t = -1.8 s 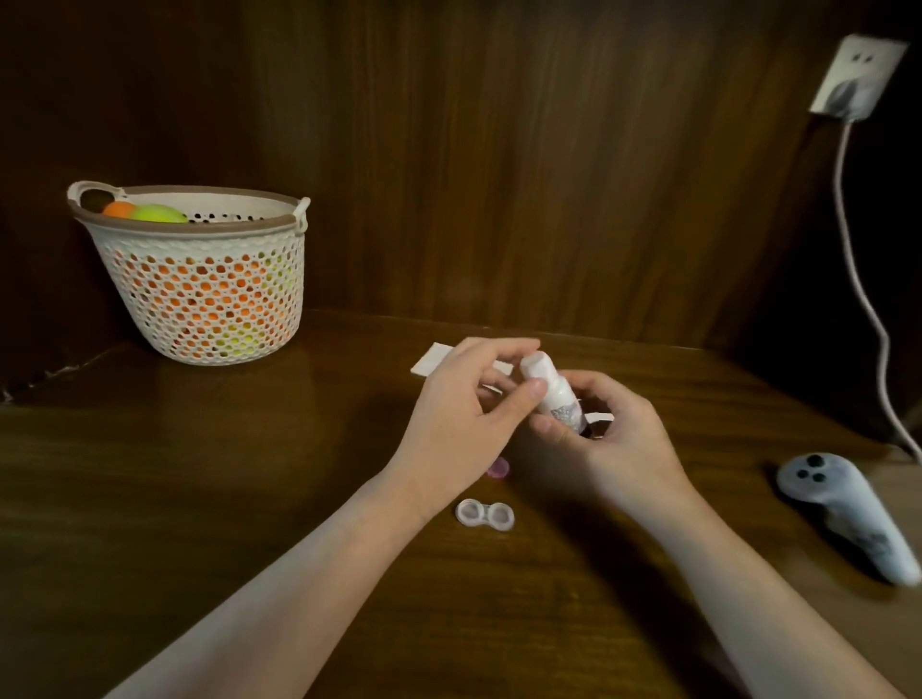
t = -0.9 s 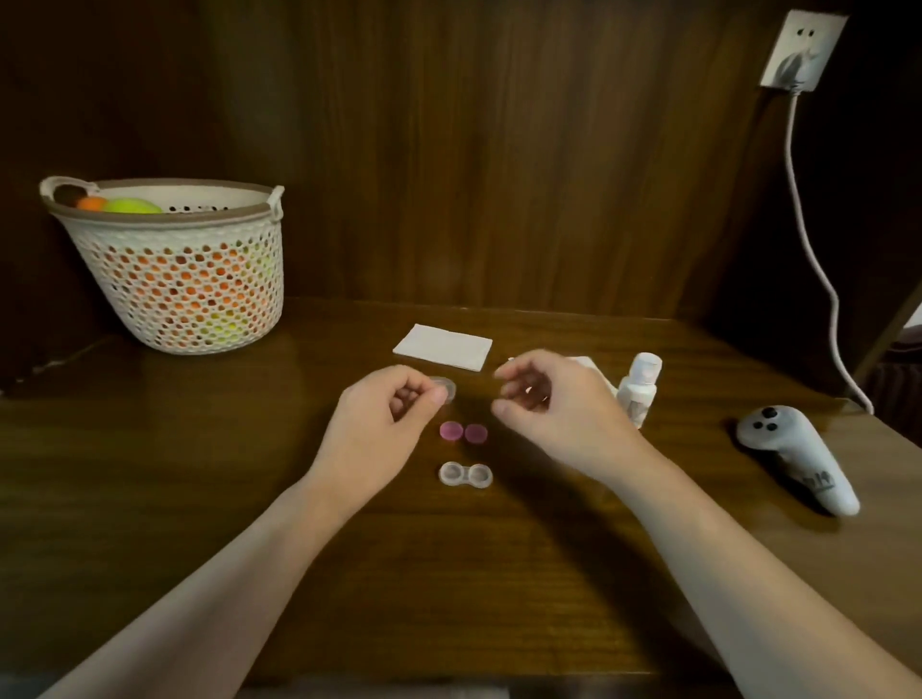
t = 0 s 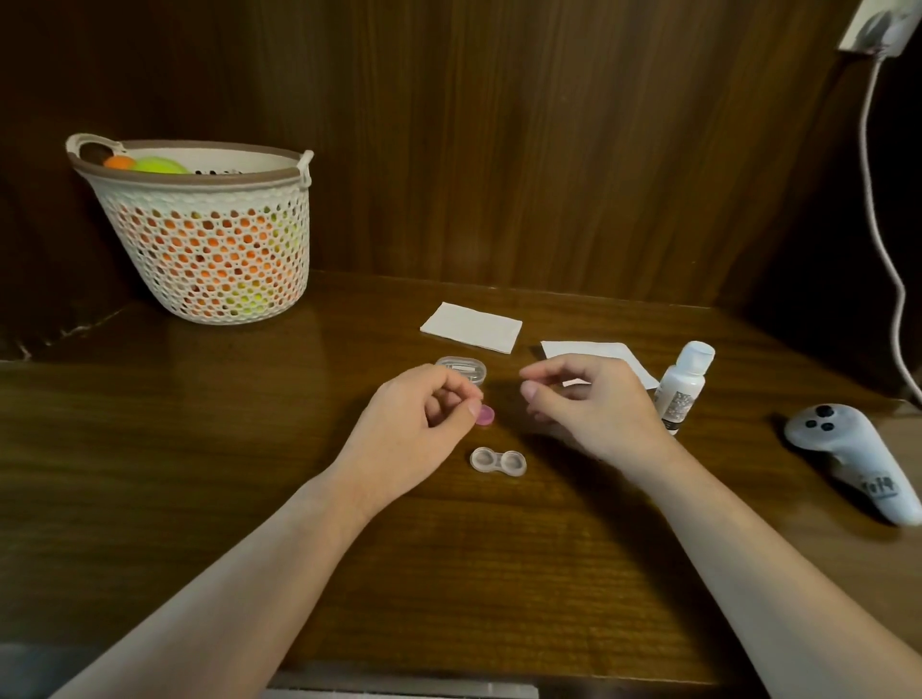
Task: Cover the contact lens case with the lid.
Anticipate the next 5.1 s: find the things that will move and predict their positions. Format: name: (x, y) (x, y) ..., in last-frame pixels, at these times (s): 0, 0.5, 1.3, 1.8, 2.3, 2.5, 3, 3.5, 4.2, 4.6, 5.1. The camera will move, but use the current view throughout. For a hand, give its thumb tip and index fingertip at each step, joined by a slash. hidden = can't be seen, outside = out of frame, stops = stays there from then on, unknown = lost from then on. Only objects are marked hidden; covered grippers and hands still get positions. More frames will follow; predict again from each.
pink round lens case lid: (500, 388) (493, 367) (518, 447) (515, 457) stops
left hand: (470, 406)/(478, 397) (468, 376)/(476, 354) (489, 462)/(485, 436) (496, 465)/(488, 443) stops
right hand: (524, 387)/(521, 374) (499, 373)/(495, 354) (515, 456)/(508, 422) (512, 463)/(504, 441) (508, 465)/(503, 444) (510, 469)/(503, 447) (505, 471)/(506, 446) (503, 471)/(499, 435) (503, 470)/(497, 426) (503, 470)/(496, 426) (506, 469)/(501, 438)

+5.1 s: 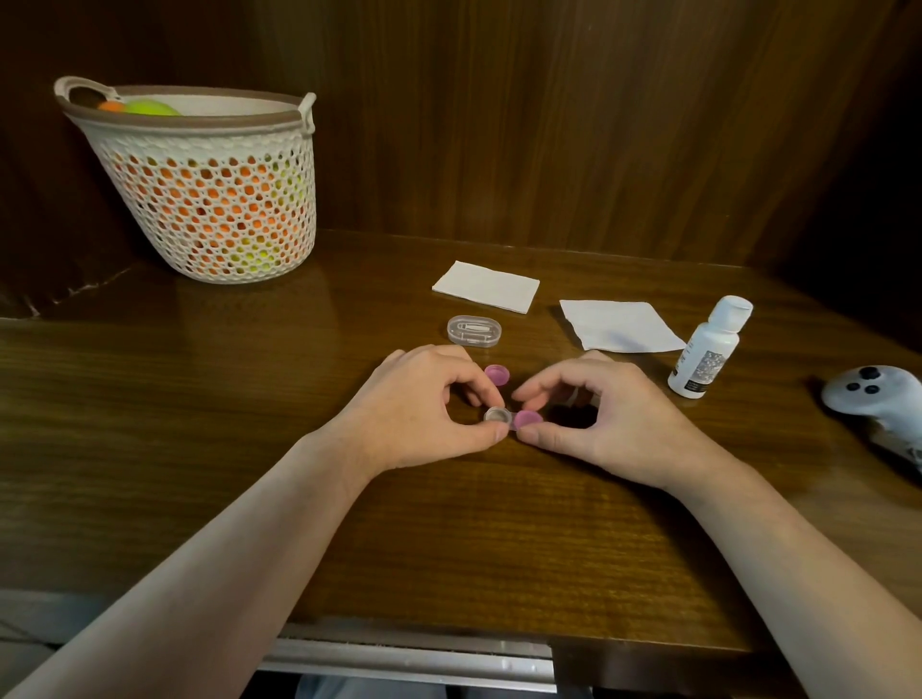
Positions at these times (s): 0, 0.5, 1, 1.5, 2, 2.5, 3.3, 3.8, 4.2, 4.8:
pink round lens case lid: (496, 375) (496, 375) (496, 375) (496, 375) (496, 375) (496, 375) (496, 375) (498, 366) (501, 358) (504, 347)
left hand: (508, 424)/(504, 406) (507, 425)/(502, 406) (507, 424)/(502, 407) (507, 425)/(502, 408) (505, 425)/(503, 408) (505, 423)/(505, 407) (506, 403)/(499, 385) (460, 344)/(457, 366) (470, 347)/(470, 340) (499, 365)/(508, 326)
right hand: (521, 428)/(516, 398) (523, 425)/(517, 395) (524, 426)/(515, 389) (516, 429)/(509, 389) (517, 428)/(520, 397) (509, 425)/(517, 401) (522, 400)/(518, 370) (483, 375)/(471, 356) (503, 338)/(498, 317) (524, 353)/(506, 320)

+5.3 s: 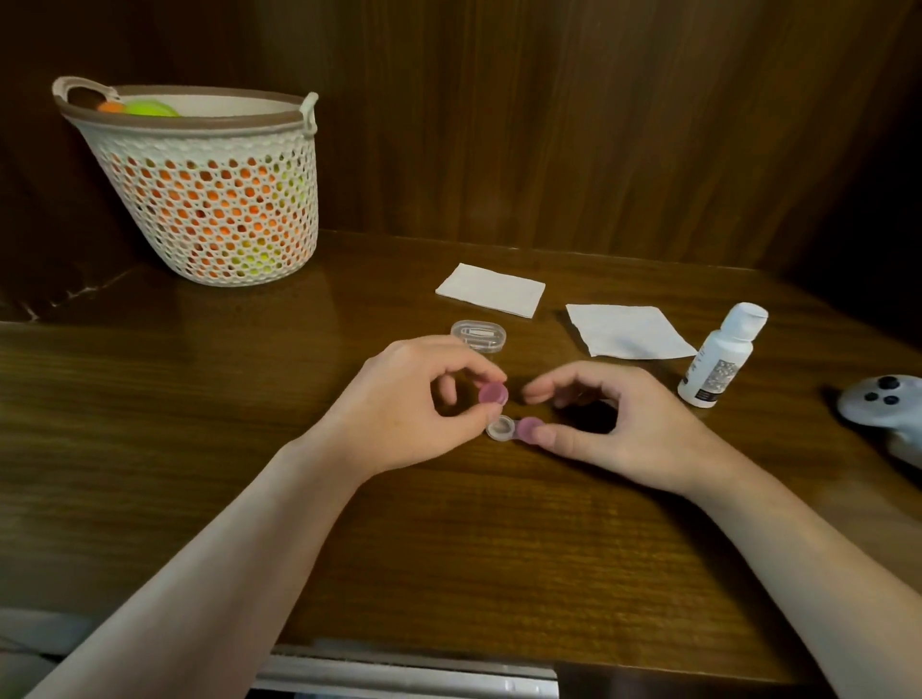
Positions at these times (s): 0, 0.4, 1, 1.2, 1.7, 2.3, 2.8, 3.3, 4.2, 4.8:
pink round lens case lid: (493, 393) (497, 414) (501, 421) stops
left hand: (495, 407)/(506, 378) (504, 423)/(514, 402) (511, 430)/(512, 409) (515, 432)/(512, 412) (516, 434)/(510, 415) (515, 427)/(519, 411) (507, 428)/(519, 419) (507, 429)/(526, 397) (521, 432)/(511, 369) (517, 436)/(516, 372)

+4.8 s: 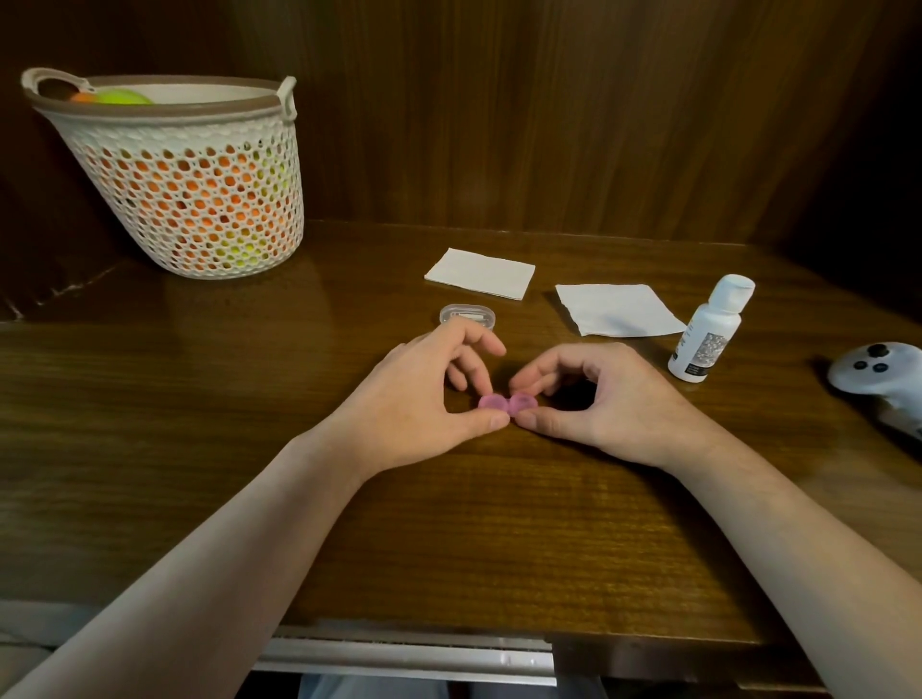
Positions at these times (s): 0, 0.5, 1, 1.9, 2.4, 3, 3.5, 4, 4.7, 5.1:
left hand: (507, 416)/(504, 352) (504, 415)/(506, 351) (517, 415)/(499, 376) (511, 401)/(498, 388) (516, 404)/(499, 379) (497, 403)/(517, 378) (512, 397)/(503, 383) (506, 397)/(503, 383) (435, 283)/(442, 293) (448, 322)/(459, 288)
right hand: (517, 415)/(514, 386) (517, 415)/(513, 384) (517, 417)/(514, 386) (516, 414)/(514, 384) (516, 413)/(514, 382) (517, 413)/(515, 384) (516, 411)/(518, 383) (518, 411)/(514, 383) (484, 315)/(477, 299) (467, 332)/(456, 304)

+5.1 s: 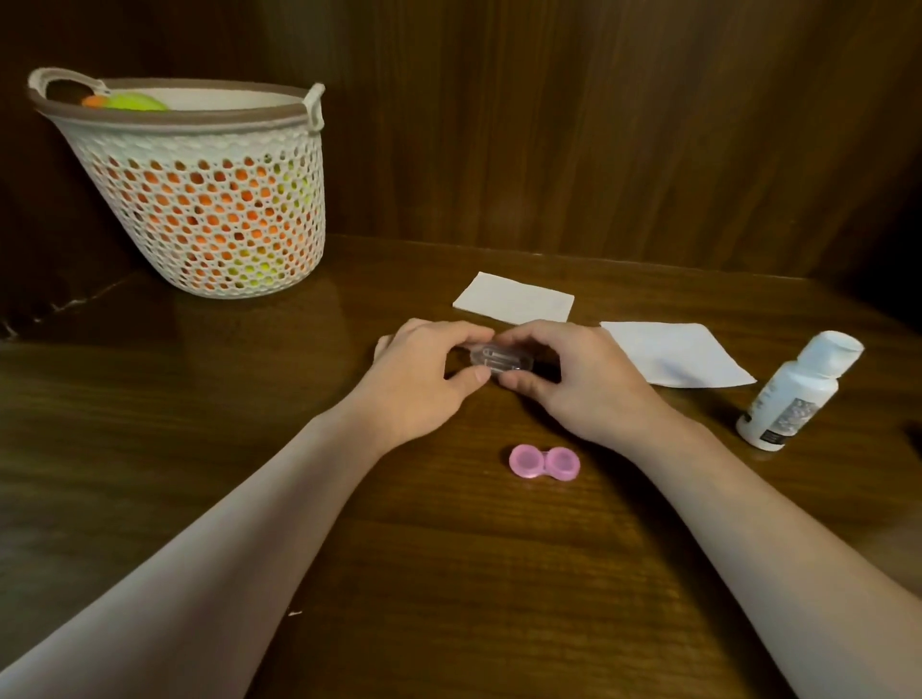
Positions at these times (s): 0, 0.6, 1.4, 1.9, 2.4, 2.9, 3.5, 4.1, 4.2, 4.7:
white two-well contact lens case: (545, 464) (545, 464) (545, 464) (545, 464) (545, 464) (545, 464) (542, 459) (527, 368) (521, 374) (516, 379)
pink round lens case lid: (562, 463) (562, 463) (562, 463) (562, 463) (562, 463) (562, 463) (557, 453) (541, 367) (536, 373) (530, 376)
pink round lens case lid: (527, 461) (527, 461) (527, 461) (527, 461) (527, 461) (527, 461) (527, 460) (512, 363) (506, 369) (502, 374)
clear plastic hinged box: (500, 357) (490, 356) (485, 358) (515, 379) (516, 382) (515, 381) (505, 372) (510, 375) stops
left hand: (481, 363)/(493, 323) (484, 365)/(493, 328) (479, 373)/(498, 348) (499, 395)/(497, 304) (500, 408)/(512, 349) (498, 396)/(509, 344) (489, 391)/(497, 338) (483, 389)/(498, 333) (485, 389)/(498, 331) (494, 385)/(502, 329)
right hand: (501, 373)/(490, 341) (505, 368)/(484, 342) (514, 364)/(478, 345) (533, 335)/(507, 327) (533, 328)/(520, 321) (535, 324)/(523, 311) (553, 475)/(528, 433) (532, 375)/(529, 357) (526, 380)/(522, 364) (523, 379)/(516, 361)

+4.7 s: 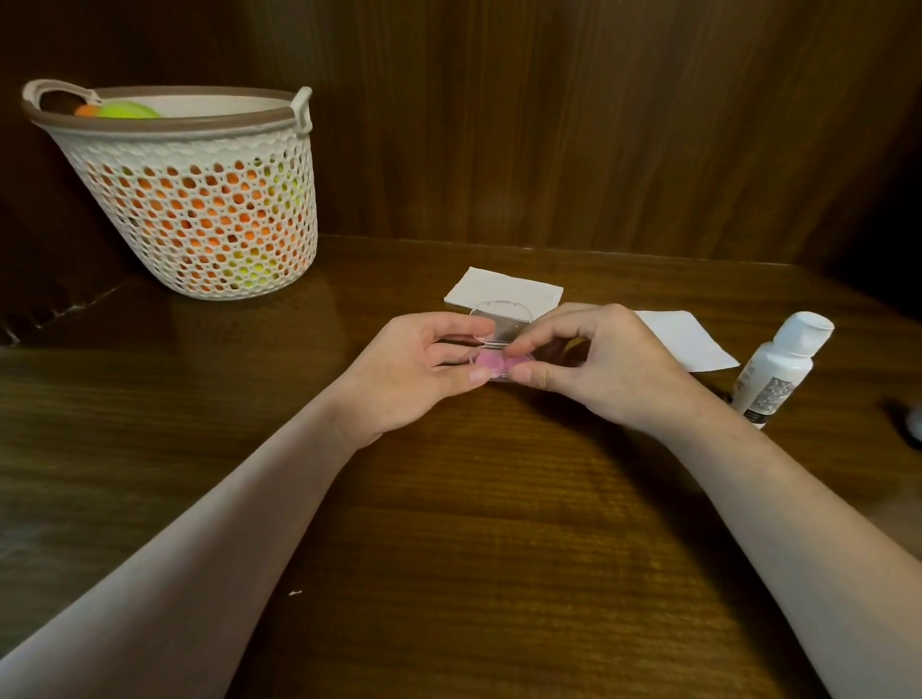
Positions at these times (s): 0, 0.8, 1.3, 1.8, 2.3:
white two-well contact lens case: (504, 368) (508, 358) (509, 349) (511, 349) (501, 391)
pink round lens case lid: (517, 365) (523, 356) (525, 346) (526, 346) (516, 390)
pink round lens case lid: (490, 363) (495, 356) (500, 346) (504, 346) (488, 387)
clear plastic hinged box: (500, 359) (506, 352) (509, 347) (511, 348) (500, 390)
left hand: (484, 374)/(490, 320) (488, 365)/(479, 294) (482, 351)/(494, 329) (485, 352)/(495, 331) (488, 395)/(498, 365)
right hand: (510, 367)/(503, 351) (505, 371)/(514, 307) (506, 357)/(510, 332) (508, 361)/(507, 340) (504, 403)/(499, 369)

